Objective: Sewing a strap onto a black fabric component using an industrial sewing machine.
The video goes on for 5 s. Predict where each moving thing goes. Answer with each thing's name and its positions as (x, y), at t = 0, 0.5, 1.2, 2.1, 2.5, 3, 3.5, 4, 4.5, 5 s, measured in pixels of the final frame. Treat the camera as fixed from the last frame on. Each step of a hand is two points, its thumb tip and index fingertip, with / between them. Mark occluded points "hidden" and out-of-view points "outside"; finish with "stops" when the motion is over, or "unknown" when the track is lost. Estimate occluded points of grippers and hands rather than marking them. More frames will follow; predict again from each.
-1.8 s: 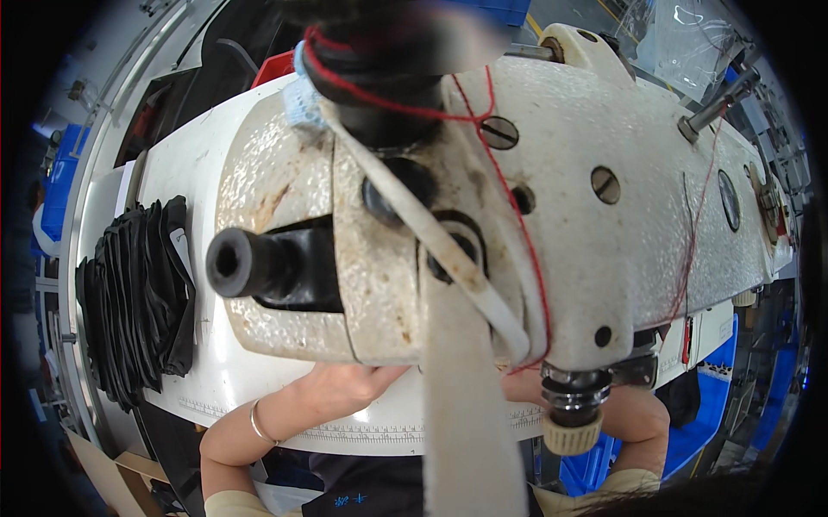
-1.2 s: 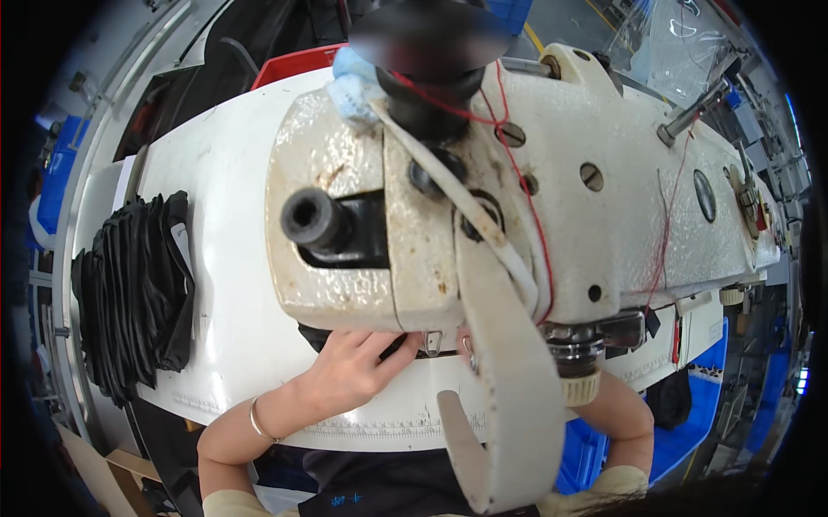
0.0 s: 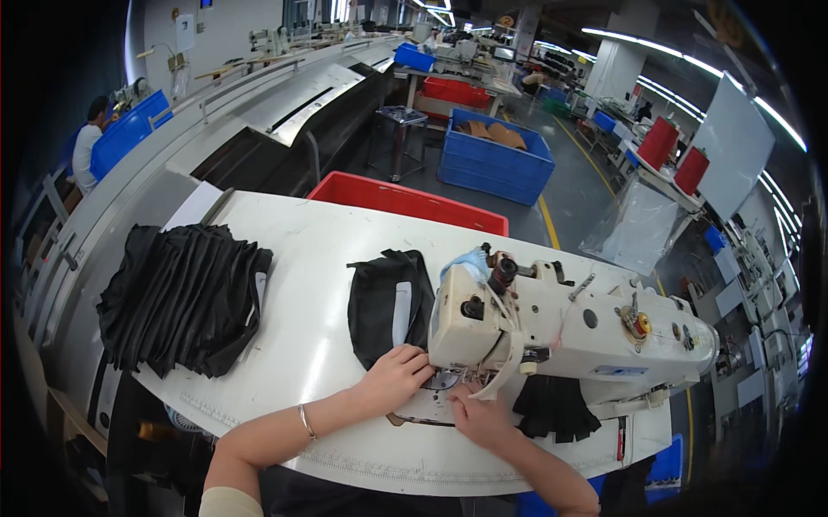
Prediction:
black fabric piece with grey patch and sewn strap: (388, 308) (363, 339) (636, 500) hidden hidden hidden hidden hidden (622, 498) (622, 498)
black fabric piece with grey patch: hidden hidden hidden hidden hidden (159, 209) (184, 283) (203, 282) (391, 144) (340, 421)
stack of black fabric pieces: (184, 297) (184, 297) (184, 297) (184, 297) (184, 297) (181, 275) (193, 296) stops
left hand: (416, 384)/(429, 369) (390, 417)/(396, 408) (408, 482)/(420, 471) (308, 435)/(314, 436) (144, 360)/(116, 312) (165, 321)/(161, 280) (205, 393)/(188, 326) (142, 309)/(127, 270) (185, 304)/(196, 285) (348, 431)/(348, 417)
right hand: (459, 401)/(456, 401) (449, 407)/(437, 400) outside (479, 476)/(478, 467) (237, 390)/(215, 348) (245, 376)/(227, 345) (219, 383)/(219, 329) (168, 331)/(187, 294) (423, 128)/(396, 119) (321, 488)/(312, 460)

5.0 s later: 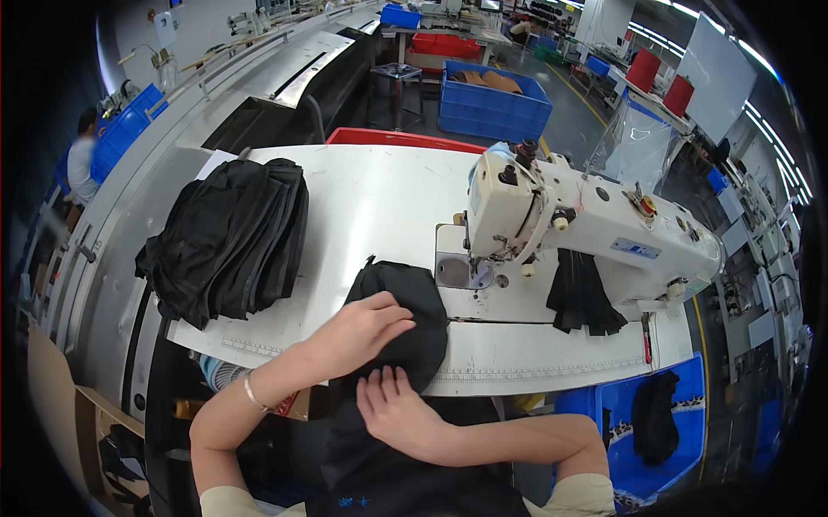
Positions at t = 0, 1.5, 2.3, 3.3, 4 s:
black fabric piece with grey patch: (399, 323) (429, 308) (423, 294) (445, 271) (445, 271)
left hand: (409, 329)/(406, 318) (457, 258)/(463, 246) (453, 231)/(462, 216) (559, 289)/(566, 271) (494, 419)/(495, 415)
right hand: (379, 409)/(369, 379) (458, 383)/(441, 352) (463, 353)/(459, 336) (603, 253)/(598, 245) (531, 434)/(516, 412)

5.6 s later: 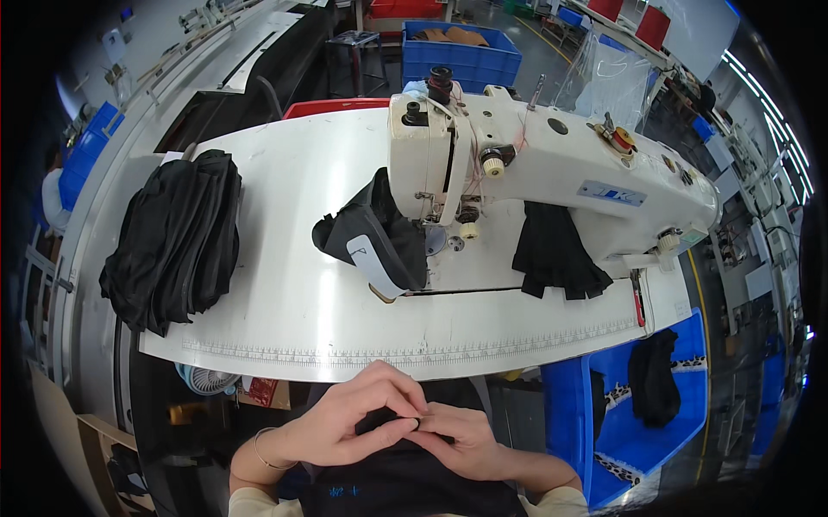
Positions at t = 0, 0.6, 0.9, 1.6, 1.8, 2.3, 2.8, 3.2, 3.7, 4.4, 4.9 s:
black fabric piece with grey patch: (373, 240) (354, 219) (330, 230) (299, 234) (302, 241) (304, 240) (308, 238) (301, 244) (304, 237) (344, 211) (352, 258)
black strap: (417, 423) (428, 323) (426, 341) (414, 365) (420, 367) (421, 367) (422, 353) (417, 346) (419, 333) (425, 324) (424, 331)
left hand: (403, 430)/(412, 424) (385, 295)/(389, 276) (395, 292)/(394, 284) (387, 296)/(402, 278) (380, 304)/(392, 288) (383, 306)/(394, 289) (383, 300)/(401, 285) (389, 309)/(406, 293) (379, 307)/(401, 281) (376, 284)/(382, 266) (400, 301)/(403, 280)
right hand: (412, 444)/(405, 414) (453, 301)/(436, 273) (442, 312)/(431, 292) (418, 339)/(414, 318) (419, 338)/(415, 316) (423, 334)/(419, 314) (438, 325)/(427, 299) (428, 318)/(420, 308) (423, 302)/(420, 301) (451, 294)/(441, 280) (439, 304)/(429, 290)

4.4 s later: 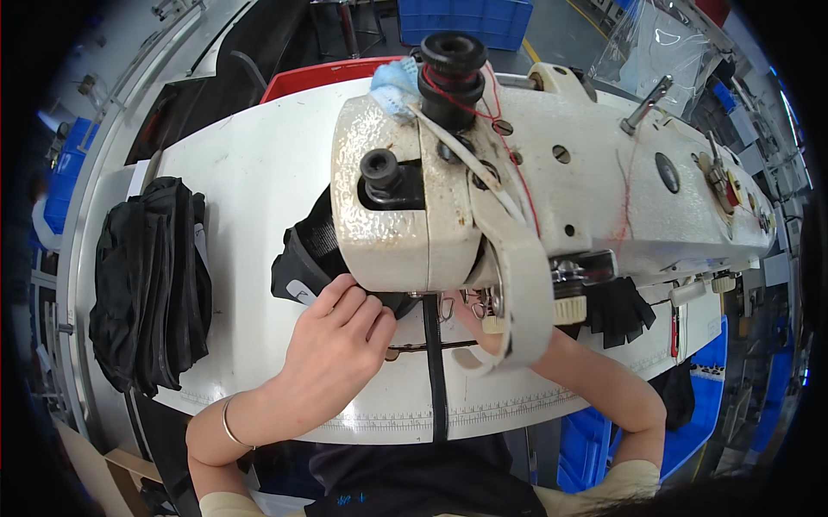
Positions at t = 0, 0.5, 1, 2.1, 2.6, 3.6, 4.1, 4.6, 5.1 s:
black fabric piece with grey patch: (314, 261) (334, 317) (320, 339) (325, 352) (306, 312) (355, 336) (320, 293) (373, 338) (368, 341)
black strap: (436, 368) (434, 388) (430, 386) (432, 399) (429, 381) (437, 362) (427, 348) (436, 368) (433, 371)
left hand: (372, 339)/(377, 320) (403, 354)/(406, 330) (392, 365)/(412, 340) (402, 369)/(416, 349) (389, 334)/(407, 315) (366, 421)/(373, 408) (265, 259)/(276, 261) (403, 442)/(420, 424) (397, 447)/(414, 427)
right hand: (467, 328)/(455, 313) (452, 349)/(440, 333) (455, 385)/(439, 364) (453, 383)/(446, 362) (448, 353)/(436, 341) (452, 450)/(439, 430) (456, 449)/(444, 431) (456, 451)/(445, 438) (452, 460)/(443, 438)

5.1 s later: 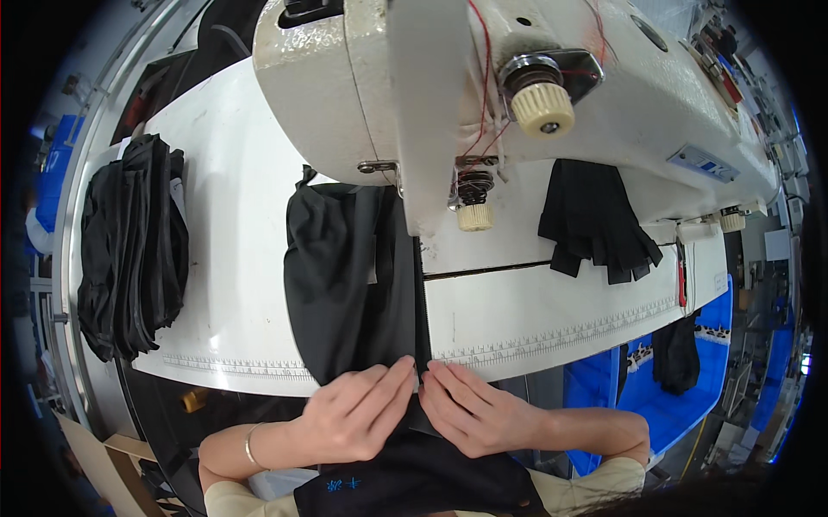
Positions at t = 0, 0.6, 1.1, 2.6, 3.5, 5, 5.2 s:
black fabric piece with grey patch: (349, 278) (357, 275) (362, 284) hidden (282, 106) (242, 266) (241, 227)
black strap: (422, 310) (425, 304) (428, 297) hidden (462, 312) (394, 303) (391, 306)
left hand: (383, 398)/(400, 372) (394, 393)/(413, 369) (391, 355)/(412, 319) (371, 291)/(386, 273) (370, 242)/(391, 217) (365, 245)/(369, 219) (358, 212)/(373, 184)
right hand: (445, 415)/(434, 389) (444, 414)/(437, 388) (448, 376)/(433, 347) (419, 312)/(415, 285) (444, 265)/(430, 240) (413, 314)/(389, 302) (416, 294)/(391, 272)

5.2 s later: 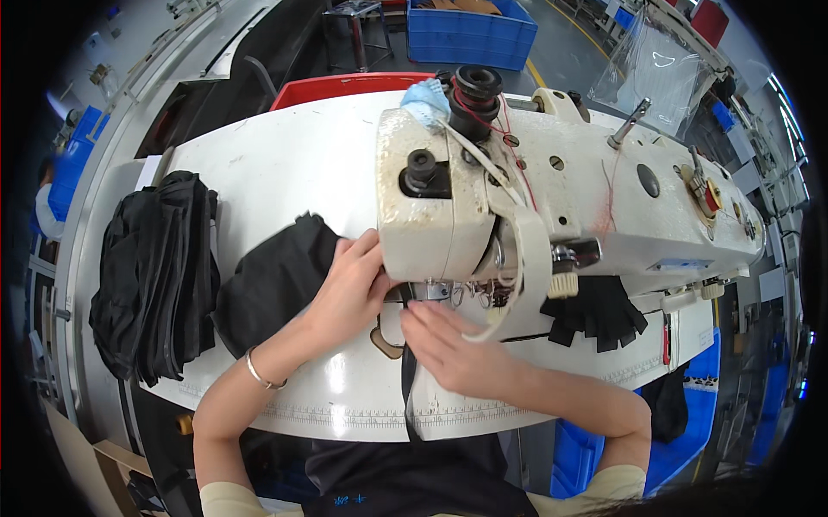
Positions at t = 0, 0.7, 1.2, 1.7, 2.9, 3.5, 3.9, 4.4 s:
black fabric piece with grey patch: (282, 284) (291, 252) (321, 281) (324, 292) (279, 279) (267, 289) (249, 296) (249, 297)
black strap: (409, 364) (411, 385) (435, 340) (430, 387) (432, 374) (430, 386) hidden hidden
left hand: (389, 283)/(405, 261) (391, 282)/(409, 250) (259, 331)/(276, 311) (248, 296)/(273, 283) (386, 323)/(398, 307) (394, 336)/(409, 310) (390, 332)/(406, 318) (392, 338)/(410, 320)
right hand: (433, 357)/(414, 337) (460, 355)/(433, 329) (416, 435)/(410, 416) (357, 328)/(355, 312) (440, 361)/(430, 330) (428, 364)/(428, 325) (437, 345)/(443, 338) (432, 358)/(433, 339)

